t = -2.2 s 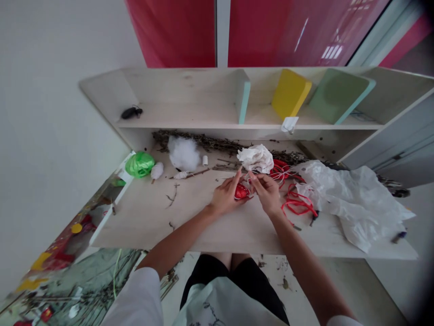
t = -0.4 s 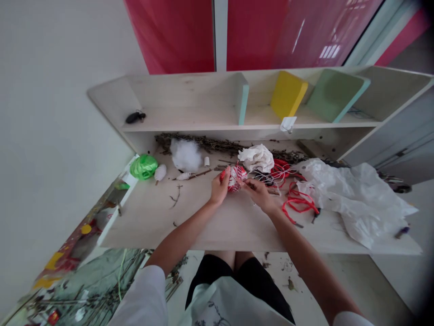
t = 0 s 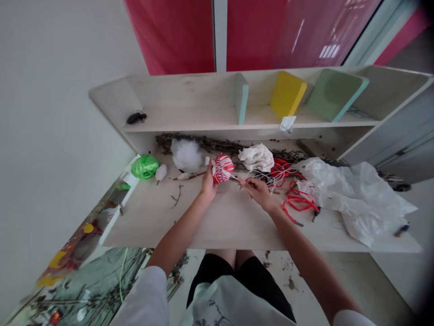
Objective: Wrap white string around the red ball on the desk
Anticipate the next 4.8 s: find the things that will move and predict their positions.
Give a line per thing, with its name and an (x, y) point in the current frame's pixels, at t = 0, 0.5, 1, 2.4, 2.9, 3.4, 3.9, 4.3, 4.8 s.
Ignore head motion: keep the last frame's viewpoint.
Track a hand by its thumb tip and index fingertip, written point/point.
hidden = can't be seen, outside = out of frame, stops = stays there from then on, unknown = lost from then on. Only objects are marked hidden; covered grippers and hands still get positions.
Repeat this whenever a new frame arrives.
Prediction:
red ball wound with string: (222, 168) (223, 170) (226, 174) (241, 187) (242, 187) (245, 189) (248, 191) (244, 189) (240, 185)
white string: (238, 179) (244, 181) (244, 183) (253, 180) (253, 178) (246, 185) (260, 177) (252, 181) (241, 189)
left hand: (211, 161)/(219, 162) (213, 162)/(221, 163) (225, 163)/(233, 167) (245, 181)/(245, 178) (241, 181)/(243, 180) unknown
right hand: (240, 181)/(243, 189) (247, 177)/(251, 186) (245, 179)/(253, 188) (251, 179)/(254, 188) (252, 178)/(255, 186) (241, 189)/(245, 194) (262, 173)/(261, 180) (250, 185)/(252, 193) (235, 193)/(239, 199)

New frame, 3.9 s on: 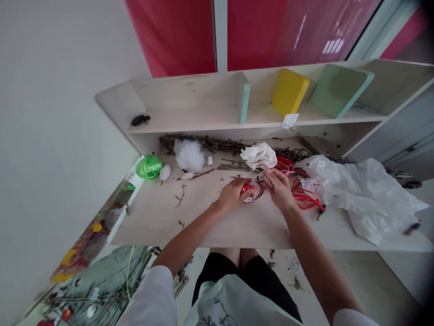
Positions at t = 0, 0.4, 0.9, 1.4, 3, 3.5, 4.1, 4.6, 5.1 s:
red ball wound with string: (251, 190) (247, 188) (242, 184) (227, 172) hidden (245, 210) (251, 206) (243, 192) (244, 191)
white string: (262, 176) (254, 180) (243, 188) (240, 182) (247, 184) (254, 190) (254, 187) (253, 183) (253, 178)
left hand: (252, 188)/(252, 182) (245, 179)/(248, 181) (234, 170)/(234, 184) (213, 162)/(225, 165) unknown
right hand: (264, 172)/(263, 179) (253, 184)/(255, 192) (238, 192)/(242, 198) (239, 188)/(243, 197) (249, 179)/(254, 187) (250, 179)/(254, 187) (250, 176)/(255, 185) (249, 185)/(254, 193) (250, 176)/(256, 185)

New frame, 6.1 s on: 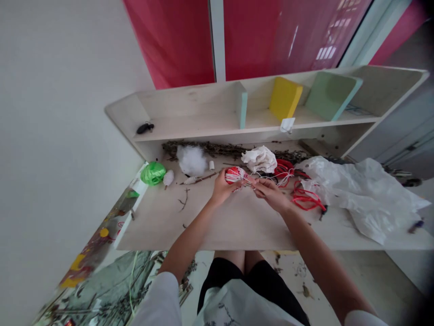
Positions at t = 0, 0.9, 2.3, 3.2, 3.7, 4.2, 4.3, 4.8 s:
red ball wound with string: (235, 176) (223, 170) (239, 181) (245, 187) (240, 181) (237, 180) (234, 177) (232, 176)
white string: (251, 182) (243, 181) (253, 183) (259, 179) (253, 184) (251, 185) stops
left hand: (245, 181)/(235, 171) (213, 160)/(221, 160) (249, 187)/(241, 175) (254, 197)/(249, 178) (249, 190)/(243, 175) (246, 186)/(238, 173) (243, 181)/(235, 172) (240, 177)/(233, 171)
right hand: (253, 182)/(254, 190) (249, 182)/(248, 191) (248, 183)/(251, 190) (263, 174)/(264, 182) (250, 184)/(252, 192) (249, 182)/(249, 191) (248, 183)/(250, 191) (252, 180)/(251, 188)

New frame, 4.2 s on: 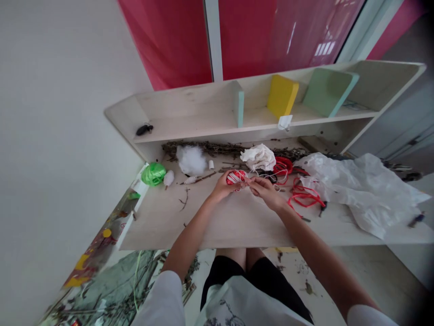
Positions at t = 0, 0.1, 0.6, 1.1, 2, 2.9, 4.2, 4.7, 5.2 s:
red ball wound with string: (236, 178) (234, 175) (232, 174) (225, 171) (238, 188) (242, 186) (224, 175) (243, 207) (247, 199)
white string: (250, 183) (248, 182) (248, 181) (238, 184) (254, 183) (256, 181) (244, 183) (252, 187) (256, 183)
left hand: (245, 184)/(237, 172) (242, 180)/(234, 171) (239, 176)/(232, 170) (218, 161)/(222, 163) (237, 177)/(239, 178) (250, 180)/(244, 180) (216, 164)/(229, 168) (245, 188)/(247, 195) (253, 188)/(250, 190)
right hand: (247, 180)/(249, 189) (247, 181)/(249, 189) (250, 178)/(250, 187) (239, 188)/(241, 196) (255, 173)/(258, 182) (255, 176)/(259, 184) (249, 179)/(251, 188) (253, 174)/(256, 184) (256, 175)/(257, 183)

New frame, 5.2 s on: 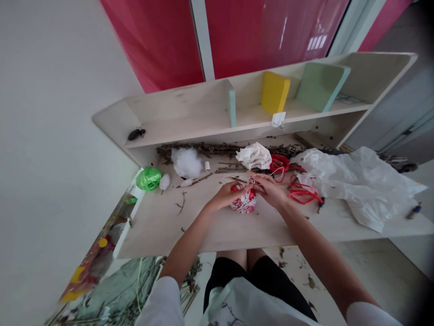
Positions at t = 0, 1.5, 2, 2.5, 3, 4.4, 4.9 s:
red ball wound with string: (244, 199) (219, 173) (215, 173) (215, 172) hidden (225, 178) (221, 174)
white string: (252, 183) (232, 189) (233, 187) (238, 182) (248, 183) (243, 183) (234, 193)
left hand: (250, 188)/(247, 190) (209, 163)/(215, 167) (197, 165)/(213, 163) (200, 168)/(216, 163) unknown
right hand: (252, 175)/(253, 183) (233, 195)/(237, 204) (235, 192)/(238, 200) (240, 182)/(246, 191) (247, 175)/(253, 183) (249, 184)/(246, 195) (234, 200)/(235, 211)

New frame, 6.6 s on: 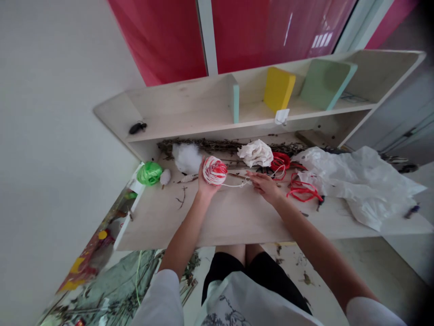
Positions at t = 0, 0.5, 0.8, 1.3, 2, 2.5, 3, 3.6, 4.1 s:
red ball wound with string: (215, 170) (208, 172) (221, 171) (224, 171) (220, 169) (213, 167) (235, 189) (233, 180) (232, 177)
white string: (241, 185) (250, 176) (250, 179) (235, 186) (239, 183) (241, 180) (254, 182) (248, 183) (239, 188)
left hand: (205, 158)/(213, 162) (199, 156)/(209, 162) (206, 160)/(221, 158) (206, 161)/(224, 158) (203, 162)/(219, 158) (198, 163)/(214, 157) (232, 167)/(236, 171) (239, 172)/(236, 172) (229, 166)/(231, 172)
right hand: (247, 175)/(249, 177) (270, 160)/(273, 167) (263, 164)/(261, 165) (236, 187)/(239, 193) (242, 186)/(247, 191) (248, 180)/(254, 187) (252, 169)/(260, 179) (251, 175)/(250, 181) (237, 188)/(235, 194)

